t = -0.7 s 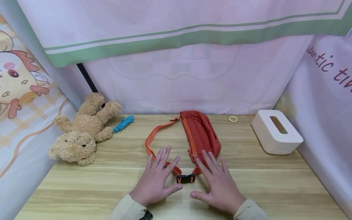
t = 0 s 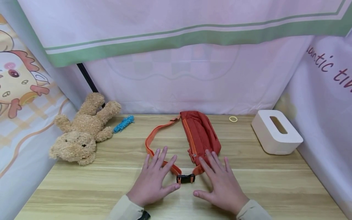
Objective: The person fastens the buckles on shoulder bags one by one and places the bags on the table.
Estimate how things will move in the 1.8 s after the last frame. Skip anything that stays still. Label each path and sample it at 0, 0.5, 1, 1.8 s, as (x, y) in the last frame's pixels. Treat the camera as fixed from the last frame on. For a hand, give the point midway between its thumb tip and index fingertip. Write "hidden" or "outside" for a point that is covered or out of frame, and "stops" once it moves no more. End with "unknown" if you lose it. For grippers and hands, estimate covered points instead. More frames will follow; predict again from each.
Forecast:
right hand: (193, 173) (195, 173) (198, 173) (202, 173)

